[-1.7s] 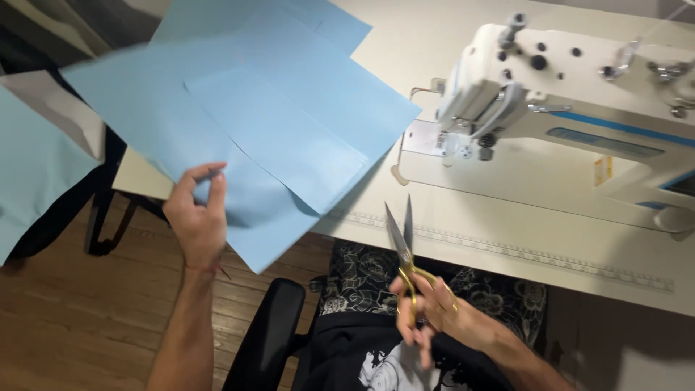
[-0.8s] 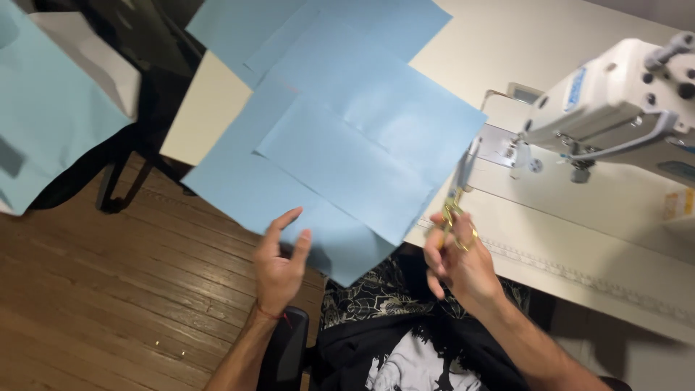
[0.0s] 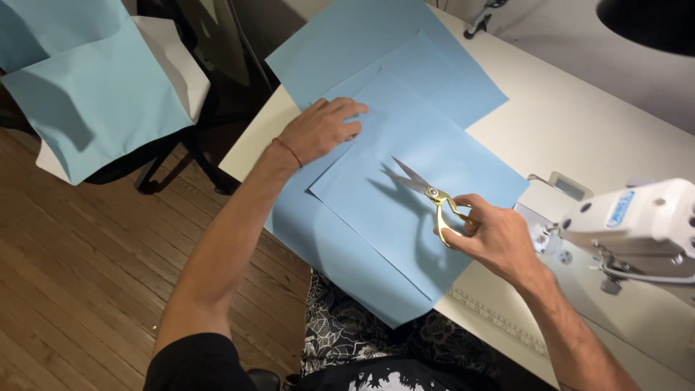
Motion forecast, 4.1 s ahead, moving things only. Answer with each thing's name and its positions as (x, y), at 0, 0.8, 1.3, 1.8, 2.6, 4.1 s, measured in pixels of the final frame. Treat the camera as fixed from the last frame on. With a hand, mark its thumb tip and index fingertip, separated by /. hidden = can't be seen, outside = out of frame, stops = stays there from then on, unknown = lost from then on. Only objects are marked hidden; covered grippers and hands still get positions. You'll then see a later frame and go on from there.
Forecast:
gold-handled scissors: (434, 195) (415, 189) (437, 246) (487, 316) (467, 292) (421, 238)
light blue fabric panel with pocket: (391, 195) (391, 195) (381, 193) (371, 180) (354, 158) (353, 158)
left hand: (353, 133)/(346, 132) (195, 100)/(191, 109) (335, 155)/(306, 136) unknown
right hand: (443, 232)/(459, 208) (429, 230)/(429, 213) (431, 272)/(428, 263) (462, 353)/(450, 312) (479, 334)/(483, 298) (441, 276)/(449, 245)

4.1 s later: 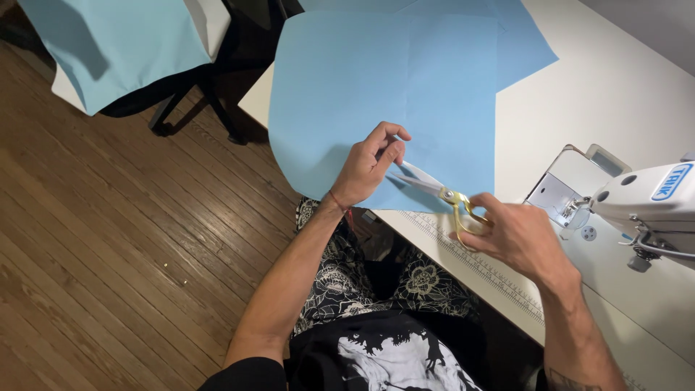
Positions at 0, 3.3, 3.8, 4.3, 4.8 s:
gold-handled scissors: (451, 197) outside stops
light blue fabric panel with pocket: (386, 109) outside (407, 38) (424, 39) (424, 39)
light blue fabric panel with pocket: (505, 27) (452, 200) outside (516, 295) (552, 161)
left hand: (398, 144)/(406, 141) outside outside (319, 348)/(413, 184) (359, 196)/(367, 199)
right hand: (460, 241)/(471, 211) (431, 265)/(414, 256) (483, 375)/(470, 368) (539, 217)/(520, 209) (510, 244)/(502, 238)

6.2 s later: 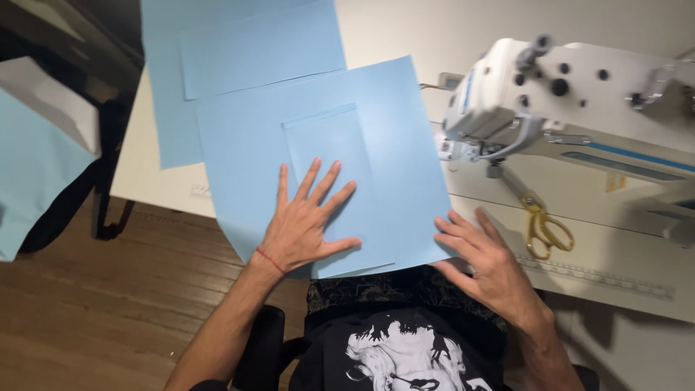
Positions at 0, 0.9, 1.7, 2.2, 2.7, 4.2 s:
light blue fabric panel with pocket: (324, 174) (342, 165) (349, 163) (378, 147) (419, 162) (410, 188)
left hand: (361, 245)/(357, 181) (377, 237)/(365, 177) (384, 233)/(376, 173) (408, 211)/(404, 148) (430, 233)/(447, 172) (427, 229)/(441, 160)
right hand: (434, 267)/(433, 235) (441, 186)/(447, 157) (472, 175)/(492, 160) (584, 199)/(579, 168) (470, 212)/(483, 179) (453, 164)/(485, 167)

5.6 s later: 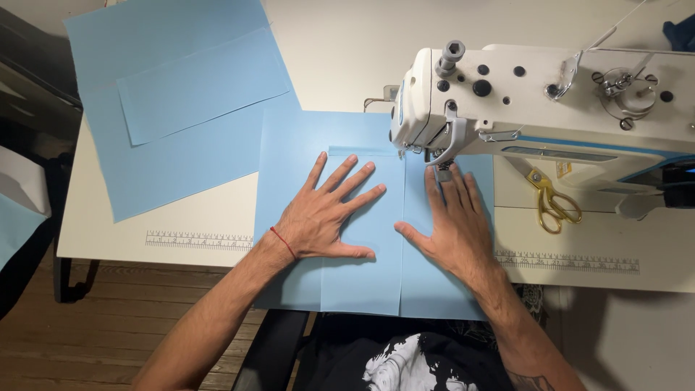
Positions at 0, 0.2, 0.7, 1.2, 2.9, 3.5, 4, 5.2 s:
left hand: (376, 259)/(385, 188) (378, 252)/(388, 181) (379, 250)/(389, 175) (376, 248)/(387, 175) (387, 241)/(395, 170) stops
right hand: (396, 226)/(428, 172) (399, 220)/(428, 166) (404, 334)/(391, 317) (399, 304)/(392, 314) unknown

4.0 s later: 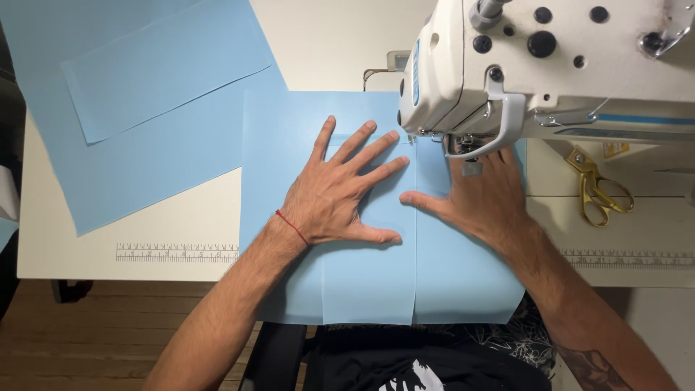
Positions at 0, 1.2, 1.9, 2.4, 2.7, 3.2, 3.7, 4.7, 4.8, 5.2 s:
left hand: (399, 245)/(405, 160) (398, 245)/(405, 161) (401, 246)/(410, 161) (402, 251)/(403, 178) (404, 232)/(399, 174) (405, 227)/(402, 160) stops
right hand: (405, 204)/(445, 123) (406, 204)/(445, 127) outside (421, 325)/(426, 340) (413, 322)/(410, 324) (409, 321)/(412, 329) (415, 331)/(408, 334) (627, 244)/(683, 220) (623, 228)/(685, 202) (613, 218)/(684, 199)

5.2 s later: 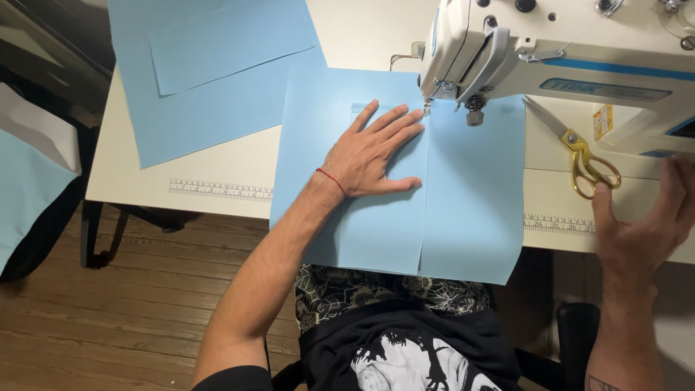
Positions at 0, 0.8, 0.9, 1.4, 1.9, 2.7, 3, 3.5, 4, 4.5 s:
light blue fabric panel with pocket: (400, 176) (399, 179) (399, 178) (399, 175) (401, 172) (404, 155) (406, 147) (408, 132) (409, 116) (408, 113)
left hand: (419, 183)/(421, 126) (419, 186)/(423, 130) (419, 186)/(423, 130) (420, 185)/(424, 128) (423, 184)/(425, 124) (425, 165)/(428, 106) (424, 158)/(428, 99) (425, 140)/(425, 94) (426, 126)/(427, 81) (418, 158)/(426, 103)
right hand: (608, 186)/(667, 161) (620, 179)/(639, 166) (621, 181)/(648, 166) (488, 217)/(495, 194) (418, 240)/(415, 212) (417, 225)/(416, 191) (417, 218)/(418, 182) (419, 208)/(425, 166) (418, 196)/(426, 151) (420, 208)/(419, 182)

